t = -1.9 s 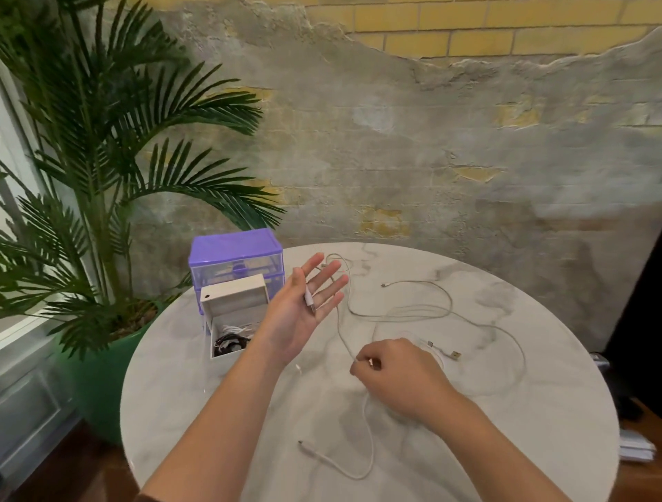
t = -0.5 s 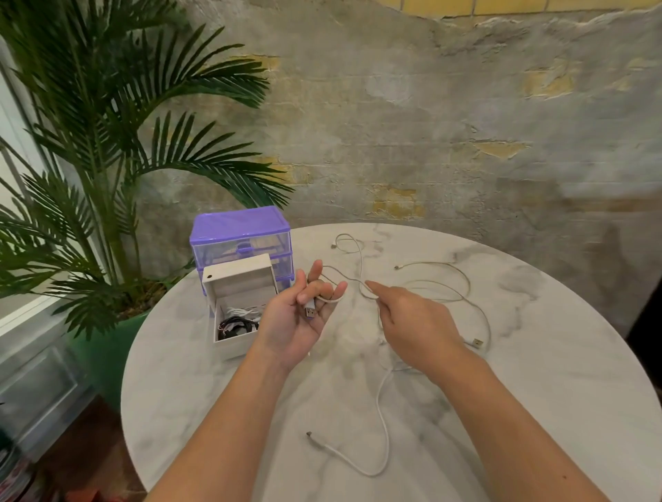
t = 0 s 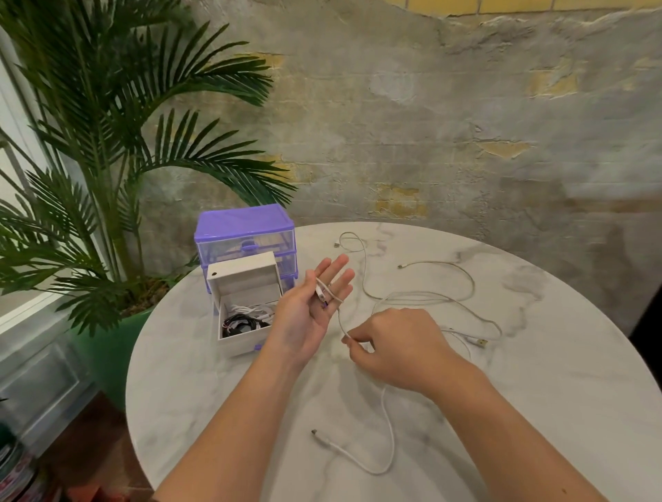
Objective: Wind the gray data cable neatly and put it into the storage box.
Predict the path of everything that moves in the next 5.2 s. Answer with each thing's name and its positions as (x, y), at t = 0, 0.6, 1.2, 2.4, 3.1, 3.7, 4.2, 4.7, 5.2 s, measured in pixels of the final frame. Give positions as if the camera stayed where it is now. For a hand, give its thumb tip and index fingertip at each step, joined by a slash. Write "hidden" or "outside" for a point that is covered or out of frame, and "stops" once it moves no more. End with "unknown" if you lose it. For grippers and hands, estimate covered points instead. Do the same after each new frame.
gray data cable: (339, 316) (361, 313) (359, 286) (325, 285) (357, 208) (357, 147) (350, 158) (379, 198) (366, 225)
left hand: (314, 270)/(337, 262) (360, 299)/(377, 315) (349, 283)/(336, 305) (302, 262)/(300, 261) (301, 236)/(307, 247) (333, 140)/(337, 158) (317, 95)/(343, 109) (374, 154)/(385, 186) (365, 204)/(350, 234)
right hand: (350, 332)/(369, 346) (366, 304)/(383, 303) (393, 287)/(387, 286) (388, 304)/(374, 292) (450, 259)/(435, 261) (393, 191)/(407, 165) (369, 202)/(380, 229) (385, 182)/(391, 209) (398, 202)/(394, 217)

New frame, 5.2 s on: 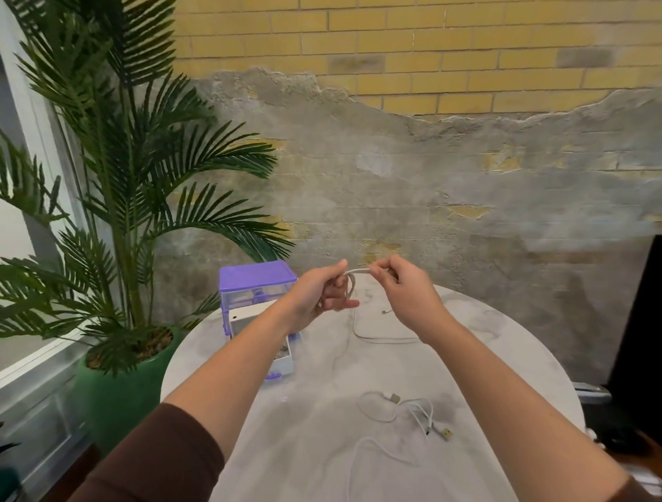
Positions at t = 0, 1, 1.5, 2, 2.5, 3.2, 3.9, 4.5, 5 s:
gray data cable: (351, 279) (353, 317) (352, 324) (350, 331) (358, 329) (367, 327) (362, 322) (371, 322) (365, 329)
left hand: (350, 265)/(340, 286) (339, 304)/(347, 311) (338, 311)/(346, 321) (341, 310)/(332, 327) (345, 307)/(358, 321) (354, 314)/(355, 320) (358, 315)/(353, 306) (357, 333)/(369, 322) (359, 330)/(368, 336)
right hand: (372, 264)/(370, 274) (358, 310)/(349, 316) (359, 322)/(365, 341) (355, 325)/(357, 343) (364, 322)/(364, 341) (378, 321)/(380, 338) (370, 316)/(368, 334) (378, 314)/(378, 332) (374, 323)/(372, 339)

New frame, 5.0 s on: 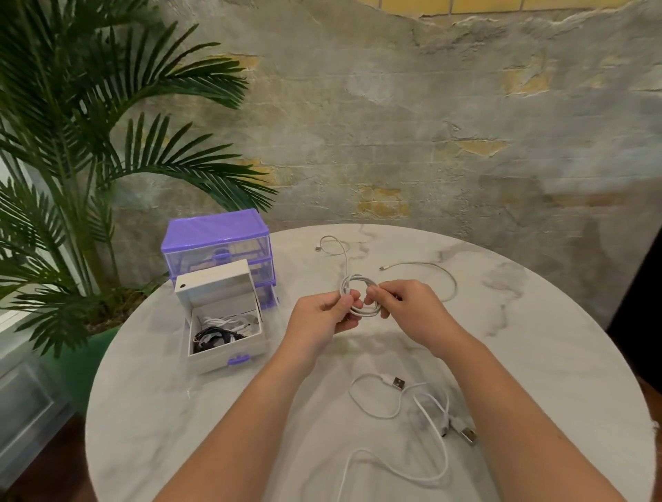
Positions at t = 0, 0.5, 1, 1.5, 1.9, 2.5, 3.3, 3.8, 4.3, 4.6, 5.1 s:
gray data cable: (359, 295) (345, 281) (355, 284) (350, 278) (356, 279) (372, 286) (373, 292) (366, 282) (376, 287) (346, 273) (294, 249)
left hand: (351, 297)/(362, 304) (334, 288)/(343, 284) (344, 293)/(355, 289) (341, 285)/(354, 280) (347, 287)/(361, 282) (360, 292)/(363, 279) (361, 294)/(366, 283) (355, 284)/(352, 266) (365, 290)/(366, 274) (340, 274)/(338, 262) (285, 255)/(282, 244)
right hand: (370, 287)/(367, 307) (450, 345)/(451, 347) (479, 269)/(472, 307) (450, 253)/(416, 263) (414, 289)/(406, 275) (439, 274)/(419, 271) (370, 313)/(367, 292) (387, 287)/(374, 273) (371, 298)/(370, 282) (369, 314)/(366, 298) (446, 310)/(436, 303)

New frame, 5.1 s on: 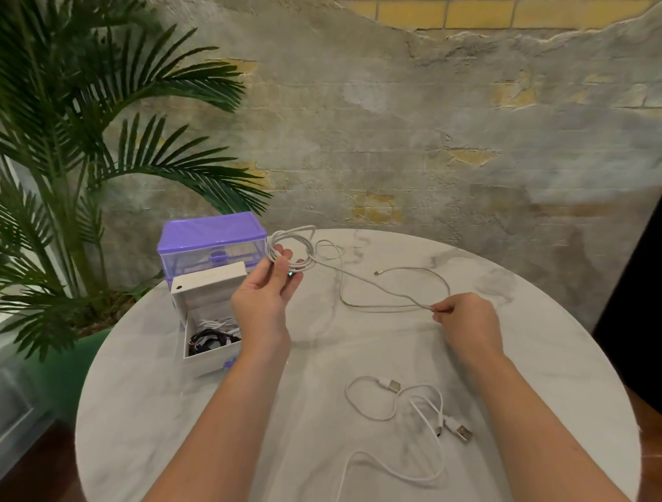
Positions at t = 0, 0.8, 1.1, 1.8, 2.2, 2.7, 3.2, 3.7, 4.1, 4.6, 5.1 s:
gray data cable: (292, 252) (348, 270) (338, 268) (348, 275) (354, 279) (365, 278) (367, 332) (343, 308) (337, 305) (340, 301) (374, 314)
left hand: (283, 258)/(281, 247) (342, 276)/(340, 263) (331, 272)/(326, 258) (346, 279)/(342, 272) (345, 282)/(348, 272) (353, 284)/(360, 276) (374, 307)/(375, 316) (334, 287)/(346, 298) (326, 282)/(337, 295) (335, 282)/(343, 292) (364, 297)/(374, 305)
right hand: (440, 314)/(430, 307) (367, 288)/(360, 302) (376, 282)/(367, 297) (378, 291)/(366, 287) (378, 301)/(369, 298) (383, 286)/(380, 292) (376, 307)/(378, 315) (407, 289)/(393, 282) (449, 307)/(433, 308) (438, 291)/(434, 284) (432, 267)/(413, 268)

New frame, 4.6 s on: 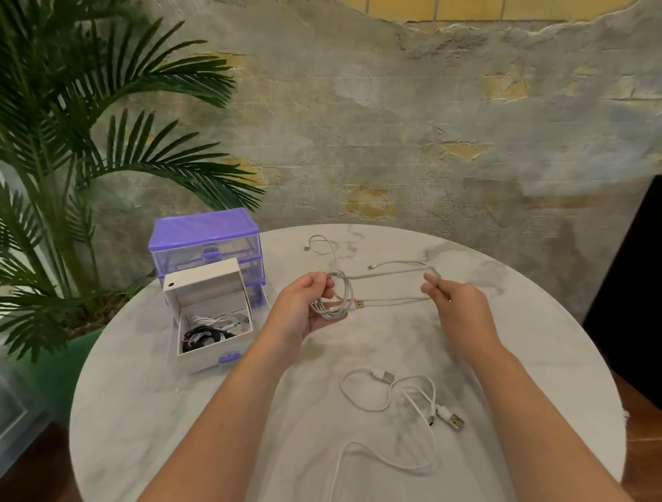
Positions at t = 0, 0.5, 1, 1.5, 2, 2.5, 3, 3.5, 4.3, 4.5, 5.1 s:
gray data cable: (333, 295) (367, 307) (373, 309) (370, 292) (320, 270) (278, 250) (300, 257) (348, 274) (357, 280) (359, 281) (353, 277)
left hand: (328, 276)/(336, 286) (357, 290)/(367, 298) (363, 291)/(373, 297) (355, 284)/(365, 285) (302, 263)/(307, 258) (261, 247)/(269, 243) (281, 255)/(289, 249) (329, 267)/(336, 260) (343, 276)/(351, 272) stops
right hand: (430, 283)/(426, 277) (423, 260)/(405, 261) (388, 288)/(366, 293) (358, 311)/(363, 276) (373, 314)/(368, 289) (424, 306)/(410, 301) (423, 304)/(407, 291) (374, 267)/(372, 241) (371, 251)/(360, 247) (374, 247)/(365, 251) (371, 251)/(360, 266)

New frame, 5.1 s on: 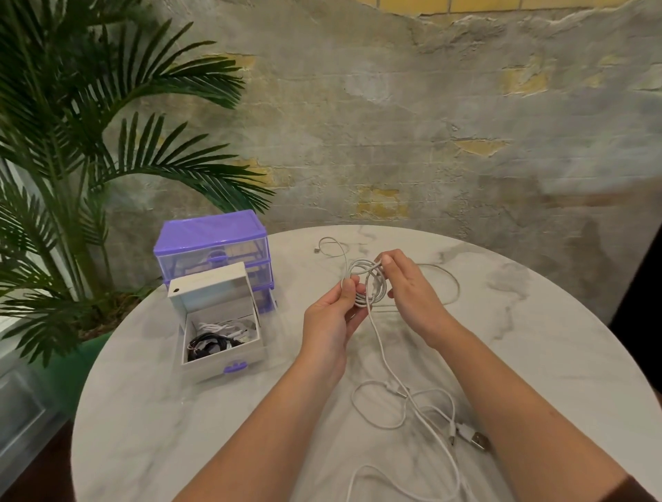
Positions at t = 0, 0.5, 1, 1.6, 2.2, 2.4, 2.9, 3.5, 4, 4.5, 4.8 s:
gray data cable: (365, 283) (351, 276) (322, 260) (336, 279) (306, 276) (291, 278) (326, 284) (323, 278) (348, 287) (338, 289) (349, 290)
left hand: (355, 282)/(364, 278) (338, 275)/(346, 271) (309, 260)/(317, 256) (321, 274)/(320, 282) (317, 252)/(296, 280) (300, 250)/(295, 274) (313, 247)/(317, 283) (306, 257)/(306, 285) (324, 267)/(355, 279) (323, 275)/(336, 278) (332, 284)/(346, 283)
right hand: (384, 255)/(373, 271) (348, 302)/(357, 266) (383, 276)/(368, 278) (402, 256)/(390, 257) (381, 270)/(366, 274) (370, 285)/(359, 291) (355, 275)/(343, 280) (361, 275)/(366, 293) (365, 281)/(376, 294) (368, 293)/(381, 302) (375, 285)/(377, 292)

